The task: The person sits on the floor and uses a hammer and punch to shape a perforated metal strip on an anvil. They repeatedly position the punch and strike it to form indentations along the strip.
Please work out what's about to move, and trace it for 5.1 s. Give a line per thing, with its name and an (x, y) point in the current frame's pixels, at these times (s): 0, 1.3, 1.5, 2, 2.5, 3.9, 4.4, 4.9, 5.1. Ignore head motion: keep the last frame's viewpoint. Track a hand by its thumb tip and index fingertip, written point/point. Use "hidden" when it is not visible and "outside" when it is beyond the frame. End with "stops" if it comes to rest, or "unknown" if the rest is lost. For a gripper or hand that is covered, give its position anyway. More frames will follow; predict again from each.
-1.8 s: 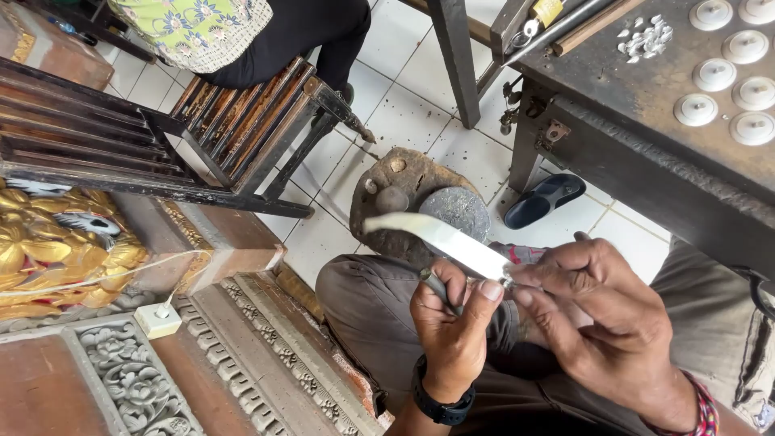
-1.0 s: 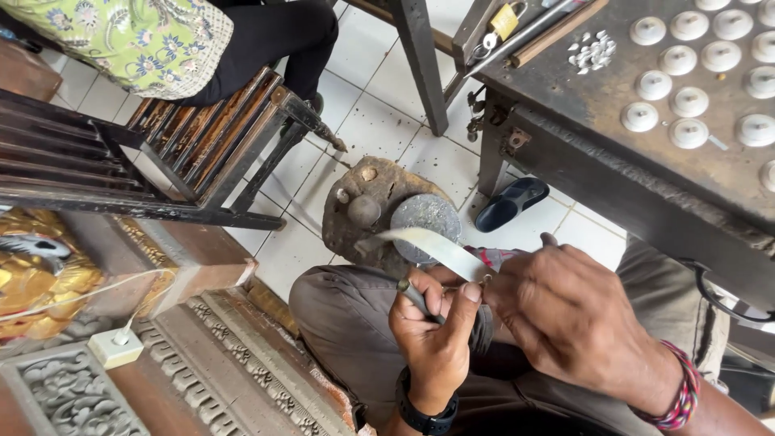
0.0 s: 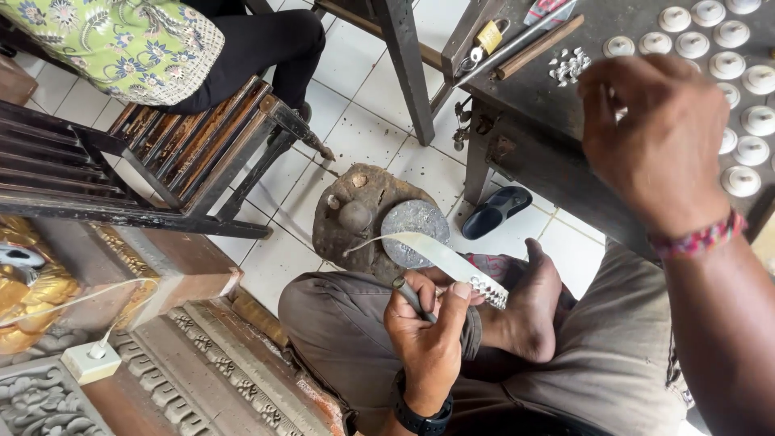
perforated silver metal strip: (466, 274) (477, 287) (478, 286) (479, 283) (470, 270) (468, 276) (468, 284) (476, 281) (470, 273)
steel punch: (412, 298) (421, 301) (421, 302) (421, 302) (422, 294) (403, 291) (419, 298) (432, 304) (419, 291)
left hand: (461, 286)/(434, 309) (479, 302)/(440, 320) (479, 302)/(440, 322) (477, 297)/(439, 318) (473, 290)/(442, 310) (457, 284)/(427, 306) (472, 298)/(437, 317) (480, 295)/(446, 321) (471, 288)/(440, 305)
right hand: (601, 80)/(585, 92) (512, 301)/(498, 287) (506, 307)/(496, 289) (516, 306)/(501, 298) (497, 297)/(495, 283) (491, 293)/(486, 277) (498, 302)/(488, 287) (505, 297)/(496, 296) (501, 299)/(483, 288)

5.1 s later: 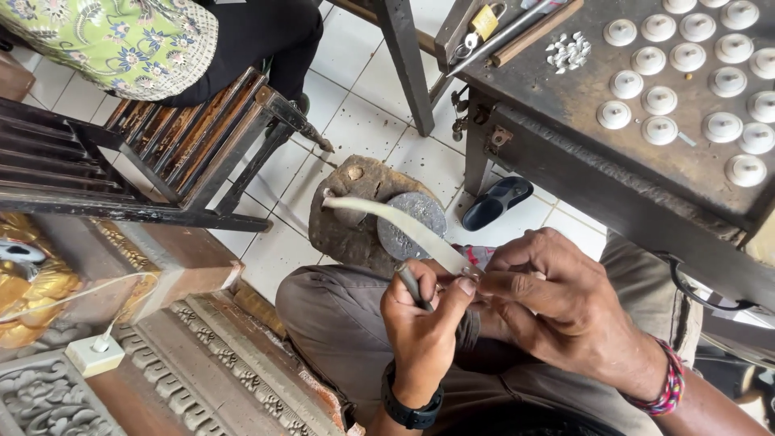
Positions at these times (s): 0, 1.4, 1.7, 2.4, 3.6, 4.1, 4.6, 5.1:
perforated silver metal strip: (464, 268) (386, 275) (359, 295) (346, 301) (354, 305) (349, 304) (356, 223) (353, 222)
steel punch: (412, 286) (328, 278) (301, 285) (303, 270) (307, 269) (297, 274) (321, 186) (319, 187)
left hand: (465, 282)/(434, 300) (376, 278)/(352, 295) (344, 292)/(321, 299) (329, 281)/(315, 281) (332, 283)/(320, 281) (325, 283)/(312, 281) (341, 201)/(333, 205) (336, 196)/(327, 204)
right hand: (494, 294)/(476, 284) (596, 50)/(569, 34) (498, 170)/(498, 178) (402, 270)/(381, 268) (499, 177)/(466, 169) (548, 71)/(562, 65) (407, 242)/(398, 230) (405, 239)/(397, 233)

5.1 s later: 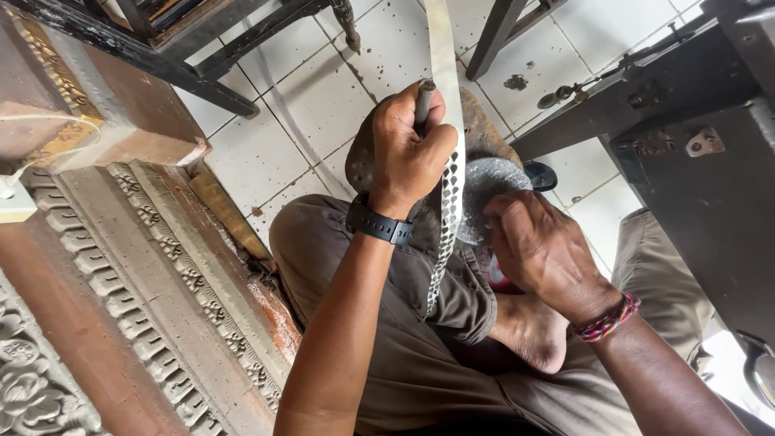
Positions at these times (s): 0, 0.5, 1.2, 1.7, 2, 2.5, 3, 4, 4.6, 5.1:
right hand: (499, 219)/(495, 209) (555, 241)/(549, 234) outside (487, 257)/(493, 243) (483, 252)/(485, 240) (491, 258)/(488, 251) (662, 182)/(712, 179) (494, 256)/(500, 241) (501, 245)/(505, 230) (495, 256)/(498, 240)

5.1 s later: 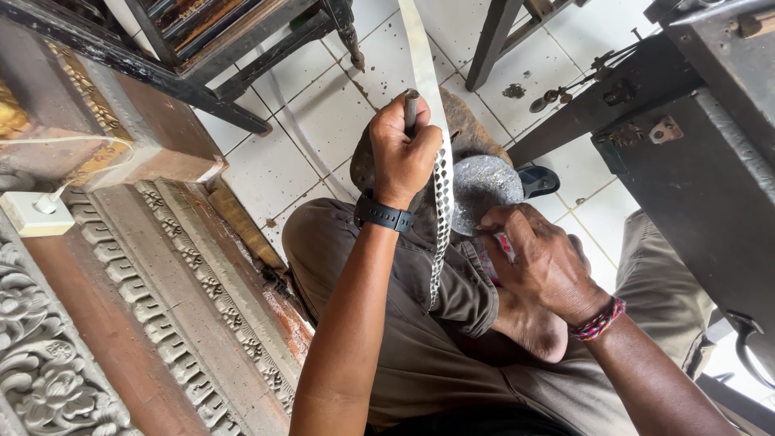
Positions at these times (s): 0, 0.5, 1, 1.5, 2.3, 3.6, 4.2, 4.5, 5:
perforated silver metal strip: (443, 173) (443, 175) (444, 175) (443, 178) (449, 180) (555, 305) (541, 244) (497, 228) (475, 223)
steel punch: (411, 111) (410, 111) (411, 110) (408, 109) (412, 113) (495, 248) (412, 171) (410, 161) (434, 165)
left hand: (428, 129)/(419, 137) (429, 129)/(420, 137) (430, 129)/(422, 136) (434, 127)/(421, 134) (429, 129)/(423, 140) (559, 247)/(504, 276) (417, 180)/(429, 197) (414, 173)/(427, 161) (441, 176)/(450, 161)
right hand: (485, 239)/(486, 224) (479, 240)/(481, 225) (481, 243)/(478, 228) (504, 243)/(496, 230) outside (542, 303)/(540, 302) (547, 251)/(552, 231) (498, 220)/(507, 207) (476, 221)/(482, 211)

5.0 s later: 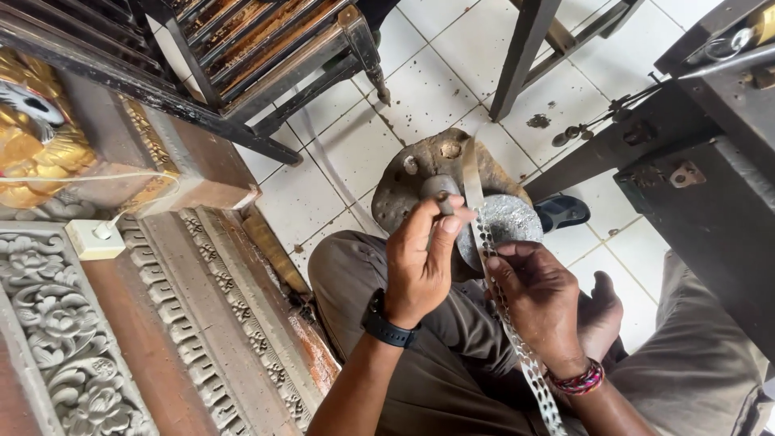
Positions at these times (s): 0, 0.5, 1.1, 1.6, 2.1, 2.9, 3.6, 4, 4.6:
steel punch: (446, 208) (445, 190) (466, 192) (476, 203) (478, 203) (480, 211) (484, 213) (481, 209) (493, 213)
left hand: (452, 219)/(462, 204) (447, 195)/(455, 186) (476, 207)/(476, 195) (489, 218)/(483, 201) (489, 221)/(484, 201) (492, 223)/(490, 205) (496, 222)/(490, 208) (495, 221)/(488, 208) (500, 218)/(497, 211)
right hand: (491, 259)/(497, 249) (491, 269)/(491, 257) (490, 271)/(492, 256) (493, 270)/(492, 260) (493, 273)/(492, 263) (496, 271)/(495, 261) (497, 271)/(496, 261) (497, 270)/(496, 261) (513, 280)/(512, 262)

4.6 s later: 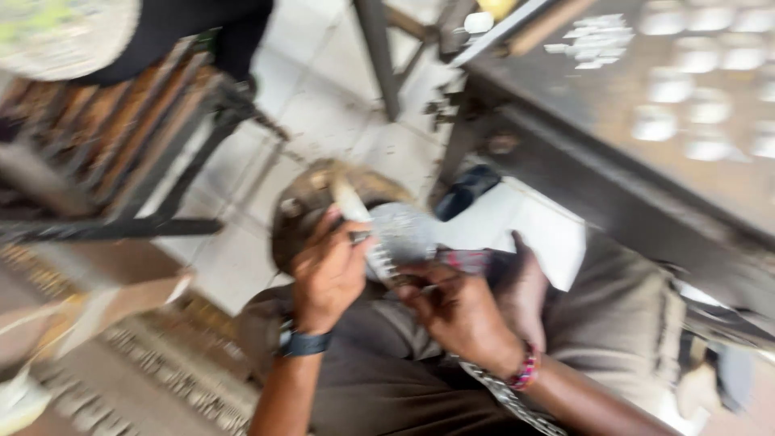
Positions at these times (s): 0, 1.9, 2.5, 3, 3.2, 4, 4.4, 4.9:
perforated silver metal strip: (387, 272) (386, 287) (379, 294) (383, 299) (381, 292) (395, 285) (389, 276) (389, 277)
wooden-handled hammer: hidden (589, 254) (480, 231) (421, 218) (420, 220) (415, 227) (412, 215) (412, 214)
right hand: (405, 289)/(402, 270) (560, 294)/(572, 280) (419, 263)/(428, 254) (501, 268)/(494, 248) unknown

